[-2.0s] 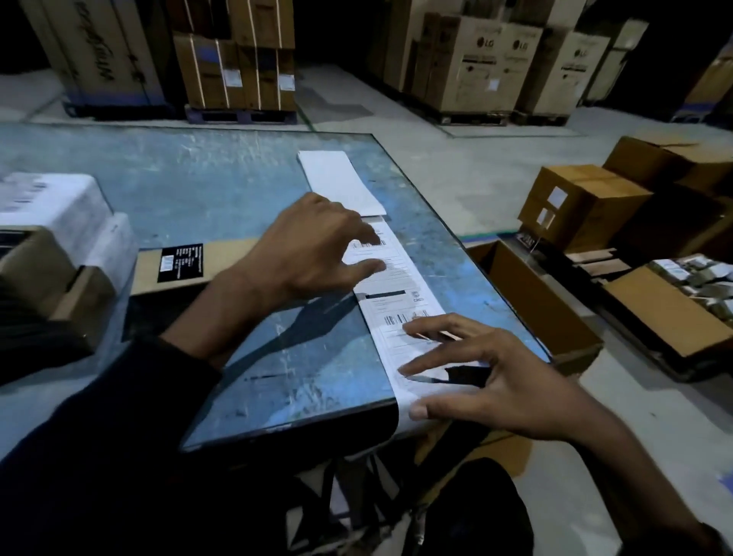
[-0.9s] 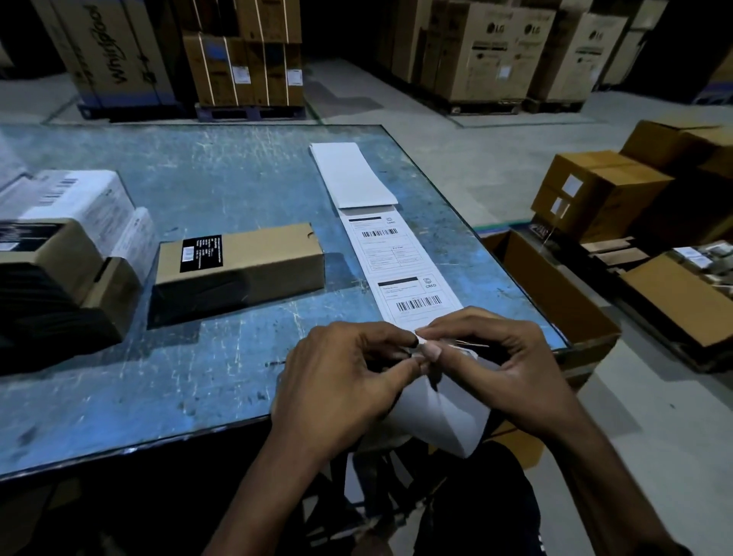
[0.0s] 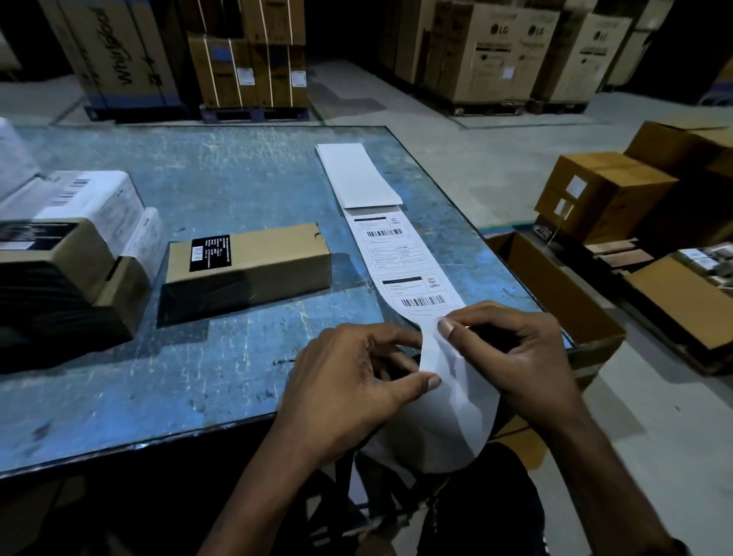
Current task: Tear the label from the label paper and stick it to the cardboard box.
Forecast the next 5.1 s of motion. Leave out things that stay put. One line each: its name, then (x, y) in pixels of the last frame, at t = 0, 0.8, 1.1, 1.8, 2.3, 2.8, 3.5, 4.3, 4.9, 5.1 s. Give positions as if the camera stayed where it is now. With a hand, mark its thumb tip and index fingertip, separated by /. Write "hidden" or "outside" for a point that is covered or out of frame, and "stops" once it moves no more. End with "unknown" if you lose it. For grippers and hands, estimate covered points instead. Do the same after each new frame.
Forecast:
white printed shipping label: (431, 316) (443, 310) (454, 301) (534, 217) (395, 250) (297, 239) (289, 234) (284, 252) (282, 257) (283, 259)
long white strip of label paper: (395, 261) (404, 255) (409, 256) (419, 267) (321, 220) stops
left hand: (441, 377)/(432, 342) (441, 354)/(404, 212) (436, 353)/(385, 216) (441, 354)/(388, 221) (342, 165)/(290, 151) (257, 181)/(224, 120) (259, 190)/(242, 134) (262, 209)/(250, 164) (260, 217)/(247, 169) (262, 223)/(249, 173)
right hand: (448, 329)/(444, 328) (448, 289)/(444, 287) (465, 271)/(463, 276) (585, 211)/(579, 210) (436, 235)/(433, 233) (280, 329)/(351, 223) (334, 260)/(336, 288) (329, 275)/(330, 295) (324, 272)/(331, 298) (325, 275)/(331, 302)

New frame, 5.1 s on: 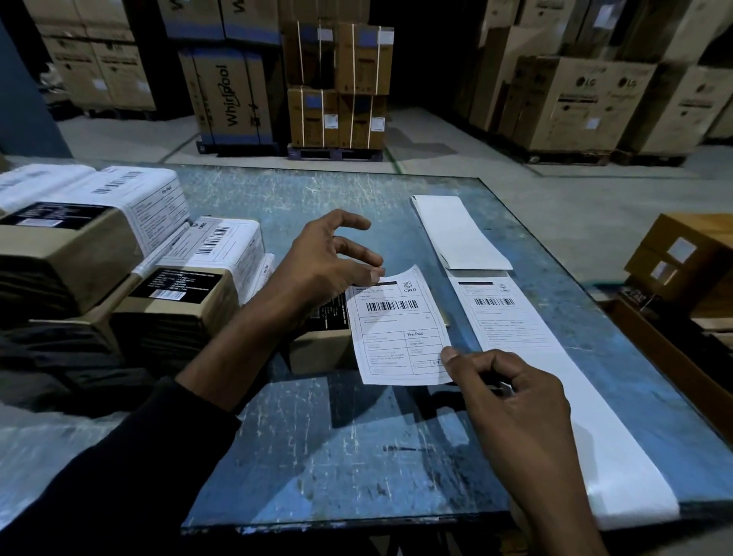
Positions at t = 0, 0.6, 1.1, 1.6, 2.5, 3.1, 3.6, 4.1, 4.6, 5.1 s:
white printed shipping label: (397, 326) (400, 323) (390, 296) (390, 330) (379, 334) (384, 332) (386, 337) (402, 342) (410, 337) (433, 240)
small cardboard box with black sticker: (332, 337) (332, 337) (341, 325) (353, 333) (351, 334) (352, 334) (354, 335) (360, 340) (364, 331) (394, 227)
left hand: (377, 283)/(369, 230) (398, 288)/(372, 206) (321, 339)/(346, 302) (327, 348)/(338, 322) (325, 342)/(339, 316) (328, 345)/(344, 315) (329, 340)/(341, 315) (333, 346)/(343, 319) (333, 351)/(342, 313) (396, 180)/(329, 156)
right hand: (448, 353)/(451, 385) (458, 322)/(462, 321) (355, 302)/(331, 288) (406, 330)/(419, 281) (382, 305)/(394, 259) (395, 311)/(411, 261) (401, 333)/(401, 282) (418, 283)/(434, 278) (424, 277)/(425, 295) (449, 210)/(452, 195)

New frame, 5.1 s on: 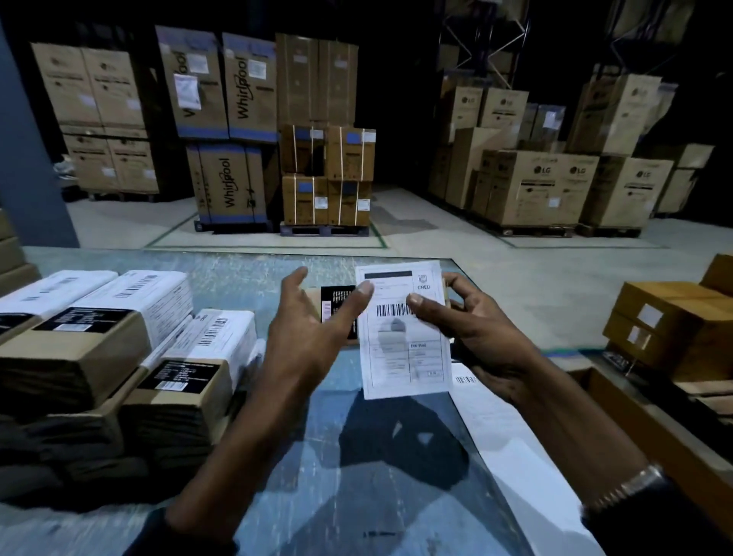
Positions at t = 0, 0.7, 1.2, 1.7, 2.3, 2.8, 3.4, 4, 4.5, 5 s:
white printed shipping label: (402, 329) (392, 320) (400, 322) (399, 333) (397, 334) (397, 336) (389, 336) (424, 314) (429, 323) (432, 339)
small cardboard box with black sticker: (372, 313) (369, 298) (377, 299) (372, 306) (370, 309) (371, 310) (367, 312) (396, 301) (399, 338) (402, 354)
left hand: (368, 285)/(316, 261) (378, 275)/(317, 264) (397, 288)/(330, 258) (362, 285)/(325, 273) (358, 285)/(322, 274) (361, 283)/(323, 272) (363, 281)/(322, 272) (357, 267)/(332, 260) (377, 351)/(395, 302) (379, 368)/(401, 325)
right hand: (412, 305)/(417, 290) (397, 289)/(409, 275) (411, 285)/(424, 274) (446, 283)/(419, 275) (448, 277)/(418, 271) (448, 274)/(416, 272) (418, 278)/(405, 277) (433, 284)/(422, 298) (426, 306)/(412, 320) (432, 311)/(414, 322)

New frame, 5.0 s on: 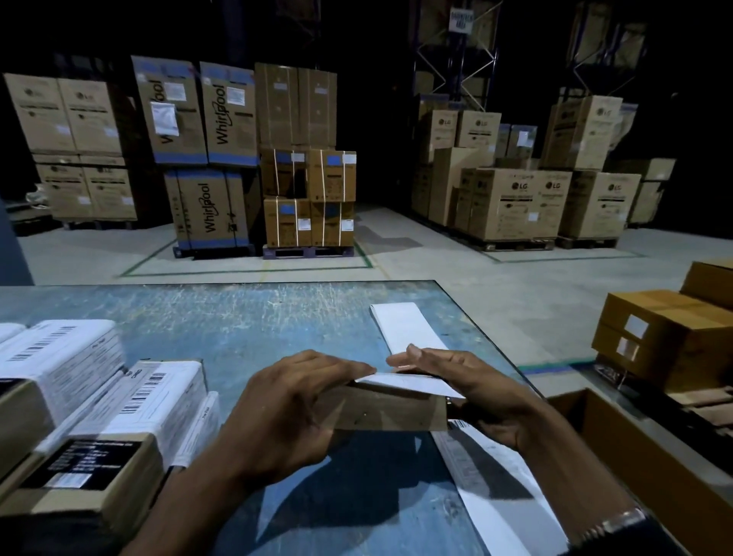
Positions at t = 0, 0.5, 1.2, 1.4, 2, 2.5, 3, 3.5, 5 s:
white printed shipping label: (410, 384) (401, 420) (397, 432) (394, 414) (390, 397) (390, 387) stops
small cardboard box with black sticker: (376, 405) (363, 419) (365, 428) (362, 415) (363, 408) (371, 408) stops
left hand: (349, 424)/(374, 370) (369, 449)/(383, 377) (376, 396)/(378, 391) (370, 379)/(373, 384) (366, 370)/(363, 374) (369, 399)/(368, 366) (367, 395)/(372, 371) (353, 404)/(362, 352) (381, 405)/(366, 371)
right hand: (409, 351)/(390, 364) (393, 396)/(387, 393) (398, 418)/(385, 397) (403, 450)/(381, 409) (380, 428)/(381, 388) (391, 419)/(381, 383) (388, 420)/(379, 380) (420, 428)/(383, 356) (402, 406)/(397, 360)

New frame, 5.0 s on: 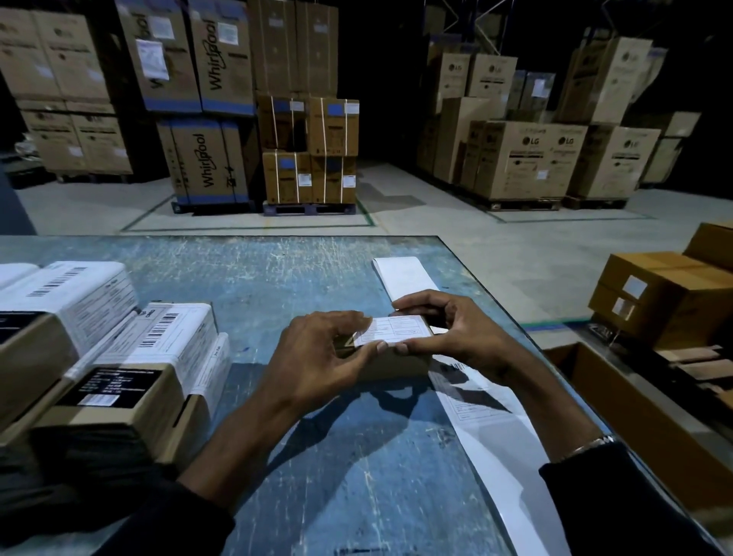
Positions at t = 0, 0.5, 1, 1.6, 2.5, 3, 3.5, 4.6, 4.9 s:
white printed shipping label: (393, 330) (392, 329) (392, 331) (384, 311) (393, 301) (393, 310) (386, 307) (378, 324) (378, 328)
small cardboard box with black sticker: (376, 352) (374, 353) (374, 348) (371, 326) (367, 313) (372, 318) (367, 316) (357, 320) (354, 324)
left hand: (383, 347)/(369, 317) (356, 344)/(367, 310) (395, 349)/(373, 323) (359, 339)/(358, 290) (368, 337)/(351, 290) (379, 339)/(345, 295) (383, 349)/(340, 295) (365, 300)/(332, 291) (323, 294)/(310, 281)
right hand: (403, 350)/(399, 308) (403, 346)/(399, 306) (422, 358)/(400, 306) (420, 326)/(409, 280) (386, 295)/(399, 276) (454, 255)/(399, 266) (408, 275)/(398, 284) (389, 290)/(400, 288) (426, 283)/(407, 293)

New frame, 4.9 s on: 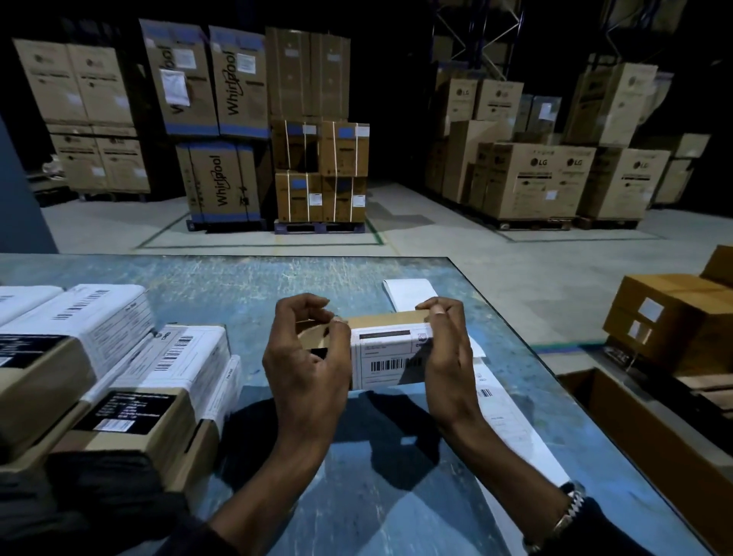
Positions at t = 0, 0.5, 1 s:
white printed shipping label: (391, 354) (423, 357) (338, 309)
small cardboard box with black sticker: (366, 350) (400, 363) (317, 329)
left hand: (336, 319)/(323, 306) (418, 403)/(385, 325) (351, 358)/(291, 307)
right hand: (439, 310)/(419, 319) (468, 287)/(429, 324) (421, 305)/(387, 333)

